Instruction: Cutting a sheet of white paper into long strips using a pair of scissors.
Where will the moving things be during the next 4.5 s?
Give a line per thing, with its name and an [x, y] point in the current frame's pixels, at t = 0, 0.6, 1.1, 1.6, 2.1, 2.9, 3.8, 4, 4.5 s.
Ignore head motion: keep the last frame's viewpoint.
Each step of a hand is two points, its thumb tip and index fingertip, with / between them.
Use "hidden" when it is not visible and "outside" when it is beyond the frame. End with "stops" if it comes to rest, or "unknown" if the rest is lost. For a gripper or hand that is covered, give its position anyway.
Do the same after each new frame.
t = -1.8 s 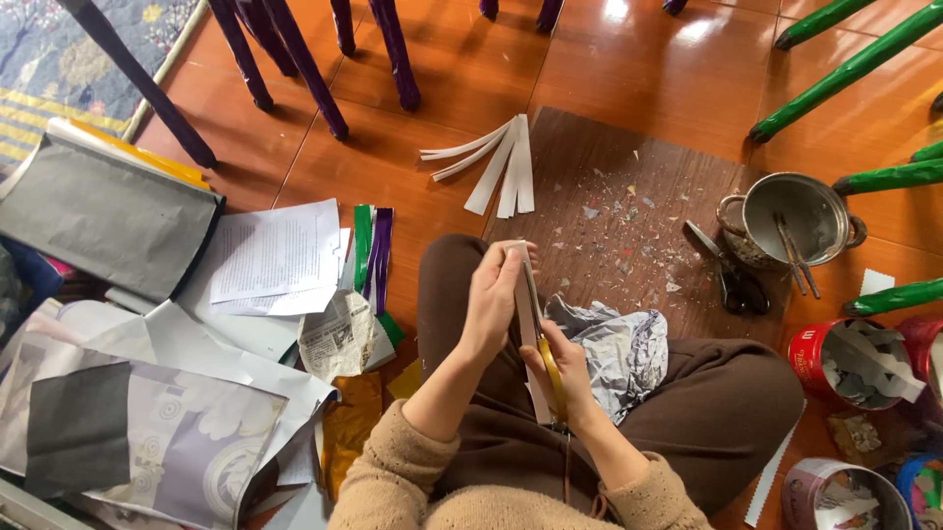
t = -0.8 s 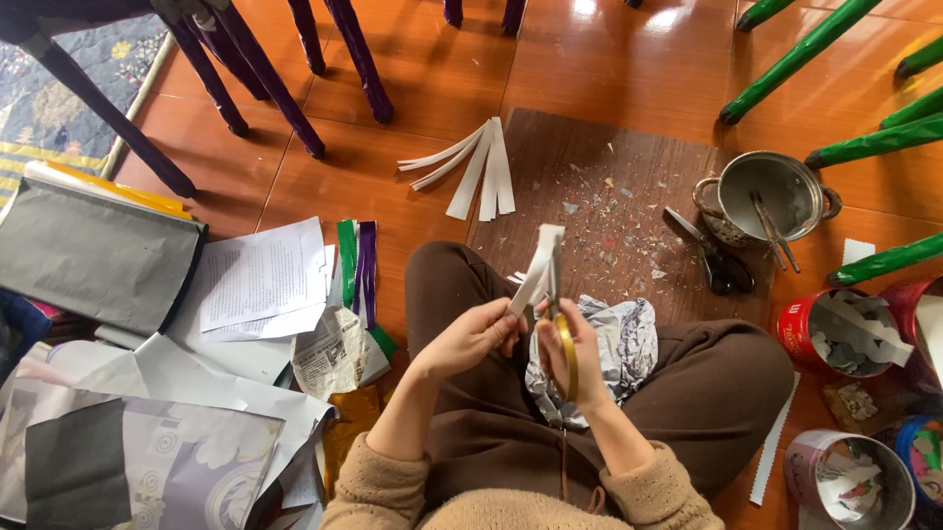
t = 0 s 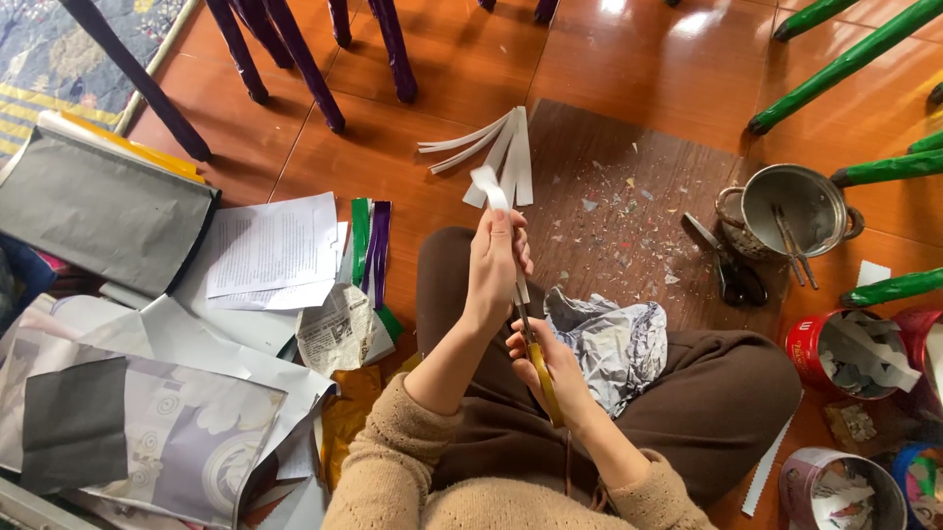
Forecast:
yellow-handled scissors: [532, 346] [540, 340] [551, 330] [551, 343] [552, 334] [559, 331] [561, 331] stops
bunch of white paper strips: [505, 228] [515, 227] [542, 234] [530, 230] [538, 253] [548, 264] [552, 282] [556, 299] [563, 303]
left hand: [494, 210]/[523, 225] [504, 209]/[532, 225] [529, 215]/[554, 239] [519, 203]/[542, 226] [529, 209]/[546, 233] [541, 224]/[533, 219] [544, 239]/[540, 241] [554, 251]/[549, 251] [557, 258]/[552, 261]
right hand: [512, 359]/[516, 328] [519, 351]/[524, 326] [529, 334]/[535, 325] [528, 350]/[539, 336] [530, 346]/[542, 328] [538, 334]/[545, 326] [538, 332]/[547, 323] [539, 333]/[545, 315] [543, 324]/[551, 314]

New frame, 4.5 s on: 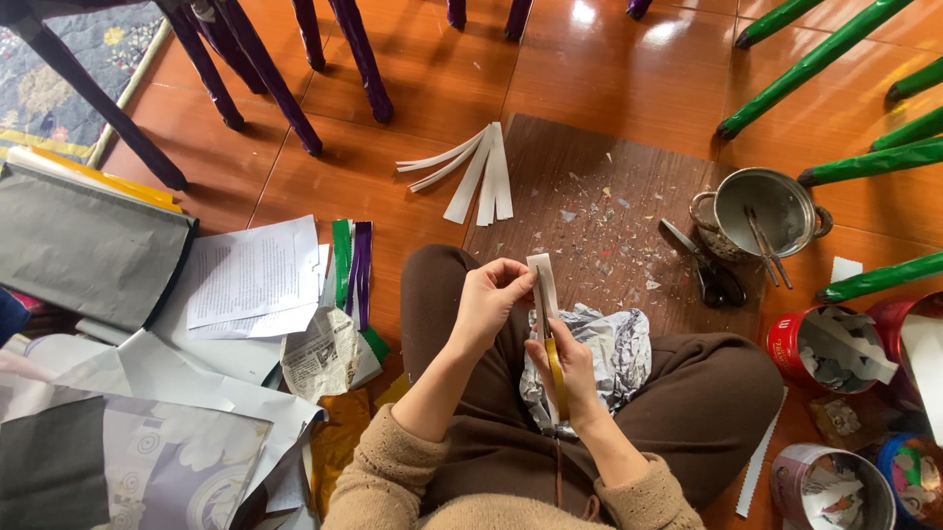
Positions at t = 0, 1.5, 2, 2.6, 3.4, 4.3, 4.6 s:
yellow-handled scissors: [550, 343] [610, 270] [641, 291] [618, 282] [638, 286] [609, 325] [619, 375]
bunch of white paper strips: [545, 317] [438, 238] [384, 291] stops
bunch of white paper strips: [446, 159] [446, 159] [446, 159] [438, 176] [558, 297] [566, 322] [531, 345]
left hand: [535, 273]/[531, 276] [421, 272]/[424, 256] [448, 199]/[438, 185] [477, 138]/[470, 151] [580, 277]/[584, 283] [566, 328]/[576, 344] [551, 332]/[546, 330]
right hand: [526, 339]/[534, 329] [581, 286]/[585, 270] [620, 275]/[625, 277] [603, 282]/[615, 278] [589, 288]/[631, 245] [570, 333]/[599, 294] [629, 425]/[576, 371]

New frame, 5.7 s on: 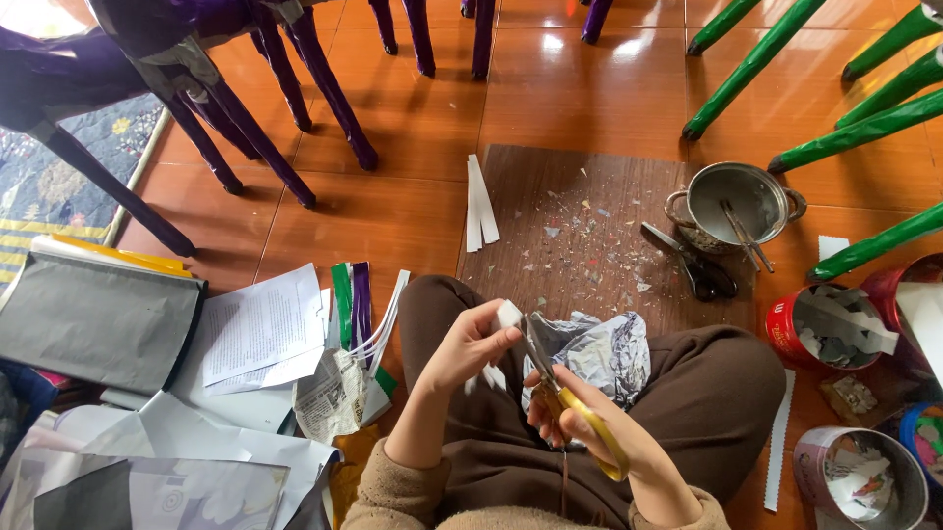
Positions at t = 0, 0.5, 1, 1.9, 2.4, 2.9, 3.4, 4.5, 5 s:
yellow-handled scissors: [553, 386] [564, 377] [545, 384] [550, 384] [549, 383] [550, 378] [558, 377] [586, 328] [589, 339]
bunch of white paper strips: [501, 339] [505, 334] [487, 344] [484, 335] [484, 336] [511, 339] [516, 336] [536, 341] [467, 267]
left hand: [521, 331]/[512, 335] [521, 352]/[511, 351] [497, 327]/[497, 332] [505, 325]/[497, 331] [505, 327]/[499, 332] [520, 337]/[513, 362] [524, 336]/[512, 357] [540, 348]/[539, 363] [473, 286]/[490, 292]
right hand: [570, 415]/[527, 385] [589, 398]/[538, 390] [574, 417]/[519, 395] [570, 409]/[524, 393] [568, 408]/[522, 394] [573, 391]/[523, 390] [598, 397]/[521, 377] [543, 344]/[558, 309] [569, 353]/[564, 328]

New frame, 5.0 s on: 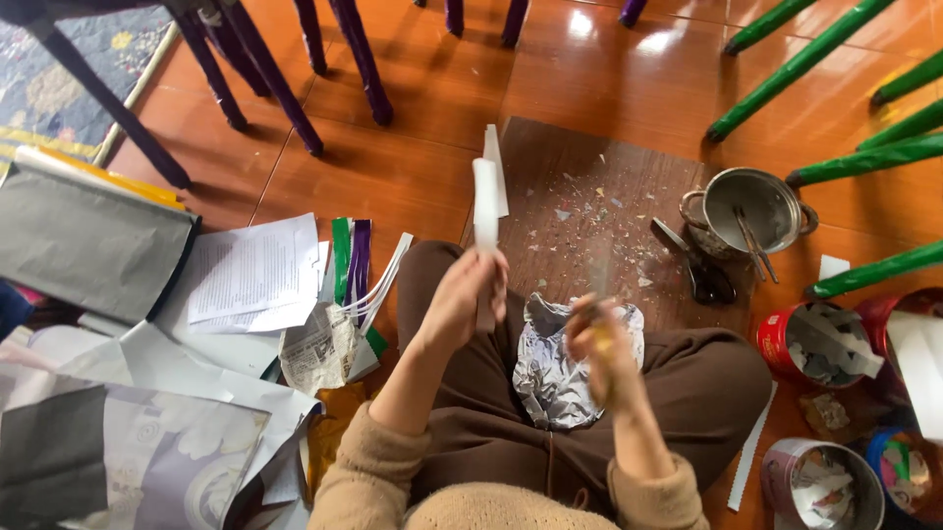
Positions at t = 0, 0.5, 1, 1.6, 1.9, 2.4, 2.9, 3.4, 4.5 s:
yellow-handled scissors: [600, 324] [519, 345] [523, 346] [524, 344] [528, 347] [526, 342] [534, 340] [542, 337] [574, 318]
bunch of white paper strips: [486, 236] [481, 244] [484, 241] [480, 227] [490, 254] [497, 280] [516, 298] [529, 304] [560, 272]
left hand: [489, 256]/[505, 265] [483, 242]/[507, 248] [482, 242]/[505, 246] [477, 224]/[501, 235] [479, 225]/[503, 237] [479, 223]/[503, 236] [499, 231]/[523, 244] [522, 256]/[516, 263] [545, 299]/[545, 313]
right hand: [578, 335]/[575, 310] [498, 364]/[503, 333] [506, 355]/[511, 341] [506, 363]/[509, 340] [508, 362]/[511, 345] [509, 363]/[512, 336] [515, 355]/[515, 329] [522, 345]/[524, 335] [558, 323]/[547, 312]

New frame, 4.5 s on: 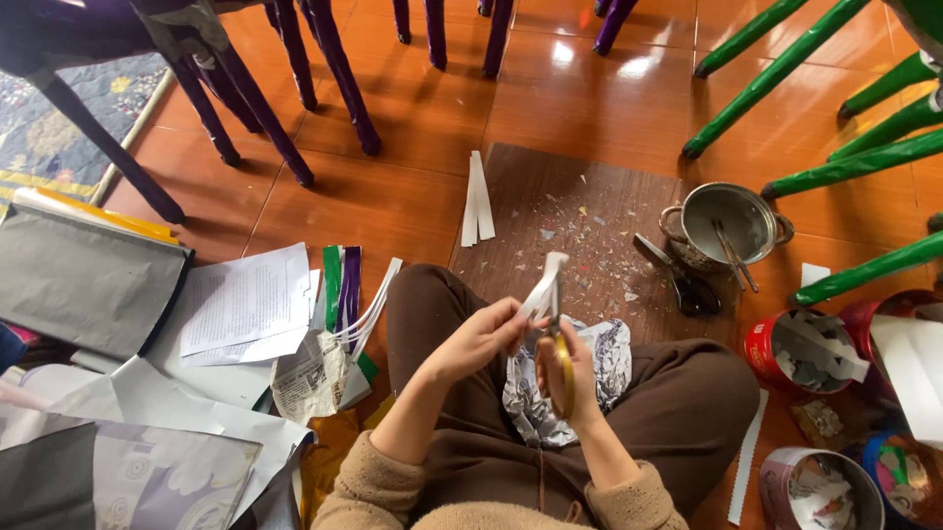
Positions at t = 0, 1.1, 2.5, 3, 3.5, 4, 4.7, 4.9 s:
yellow-handled scissors: [557, 336] [516, 360] [520, 365] [523, 352] [530, 347] [532, 351] [544, 357] [545, 361]
bunch of white paper strips: [541, 291] [487, 245] [494, 285] [510, 312] [521, 324] [523, 329] [538, 340] [539, 343]
left hand: [526, 318]/[528, 332] [470, 239]/[491, 254] [477, 250]/[494, 268] [487, 248]/[501, 270] [486, 246]/[515, 270] [500, 263]/[495, 266] [525, 283]/[521, 282] [525, 286]/[522, 285]
right hand: [541, 342]/[532, 331] [499, 372]/[500, 354] [496, 363]/[504, 349] [495, 363]/[504, 351] [505, 355]/[512, 348] [508, 361]/[513, 353] [515, 352]/[522, 332] [515, 349]/[520, 338]

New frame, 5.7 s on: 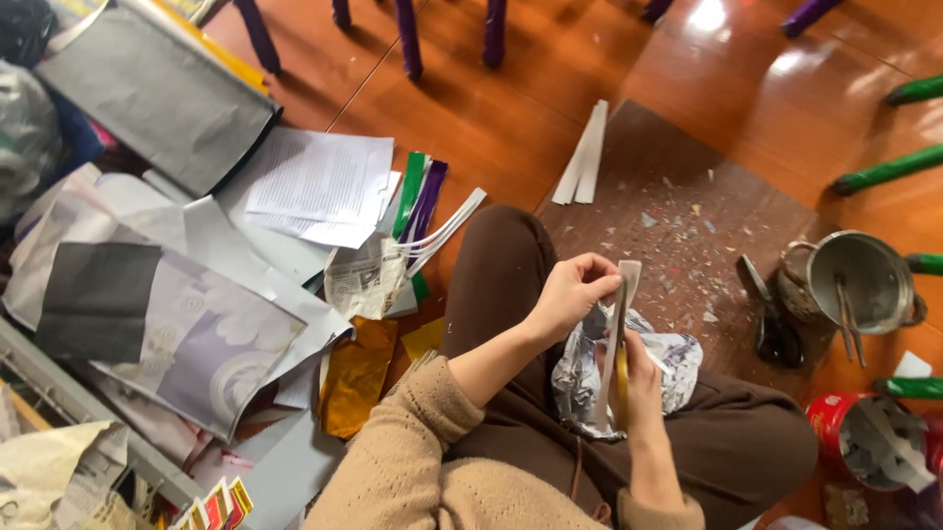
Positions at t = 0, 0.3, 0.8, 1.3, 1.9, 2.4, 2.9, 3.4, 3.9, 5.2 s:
yellow-handled scissors: [620, 361] [730, 363] [689, 276] [701, 318] [685, 310] [691, 295] [679, 366] [667, 392] stops
bunch of white paper strips: [616, 331] [591, 255] [579, 277] [468, 215] [440, 244] stops
bunch of white paper strips: [585, 155] [585, 155] [585, 155] [585, 155] [583, 163] [608, 139] [623, 284] [623, 309] [627, 307] [614, 294]
left hand: [619, 279]/[617, 275] [610, 269]/[616, 277] [517, 275]/[538, 258] [470, 206]/[468, 181] [599, 126]/[576, 127] [610, 120]/[605, 125] [647, 253]/[640, 260] [640, 270]/[636, 282] [645, 274]/[639, 284] [640, 273]/[631, 285]
right hand: [596, 350]/[606, 336] [691, 354]/[710, 345] [653, 285]/[664, 266] [679, 311]/[684, 306] [667, 304]/[666, 303] [676, 290]/[671, 284] [703, 399]/[632, 348] [693, 426]/[621, 375] [700, 426]/[625, 374] [694, 424]/[622, 385]

